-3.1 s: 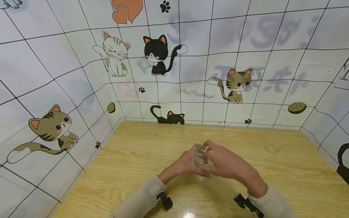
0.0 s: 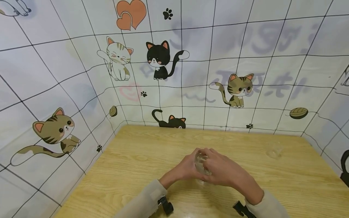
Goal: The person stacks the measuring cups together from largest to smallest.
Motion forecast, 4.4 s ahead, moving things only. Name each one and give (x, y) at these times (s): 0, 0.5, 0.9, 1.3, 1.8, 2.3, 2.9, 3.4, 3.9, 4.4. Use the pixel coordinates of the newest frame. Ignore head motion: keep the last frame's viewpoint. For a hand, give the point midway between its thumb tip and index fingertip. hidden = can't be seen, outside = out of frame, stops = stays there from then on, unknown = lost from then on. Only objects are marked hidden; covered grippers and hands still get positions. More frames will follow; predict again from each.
right hand: (207, 176) (207, 177) (207, 178) (208, 180) (208, 181) (208, 181) (207, 180) (206, 166) (241, 141) (279, 135)

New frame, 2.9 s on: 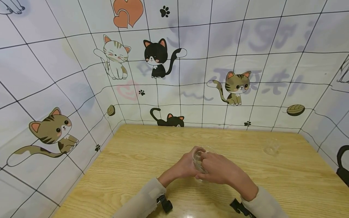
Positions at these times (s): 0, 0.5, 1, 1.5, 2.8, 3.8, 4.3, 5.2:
small clear measuring cup: (272, 147) (272, 147) (272, 147) (272, 147) (272, 148) (271, 148) (268, 140) (257, 129)
right hand: (206, 178) (205, 164) (239, 138) (277, 132) (275, 149) (274, 147) (269, 140) (259, 135)

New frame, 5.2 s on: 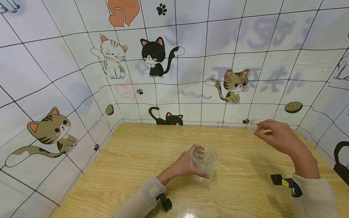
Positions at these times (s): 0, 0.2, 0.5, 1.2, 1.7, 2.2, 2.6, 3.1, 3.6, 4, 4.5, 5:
small clear measuring cup: (254, 127) (251, 126) (247, 128) (238, 131) (229, 133) (220, 139) (214, 143) (208, 149) (204, 154) (203, 155) stops
right hand: (257, 132) (254, 133) (250, 134) (241, 139) (233, 142) (224, 147) (218, 150) (214, 156) (211, 161) (209, 164) stops

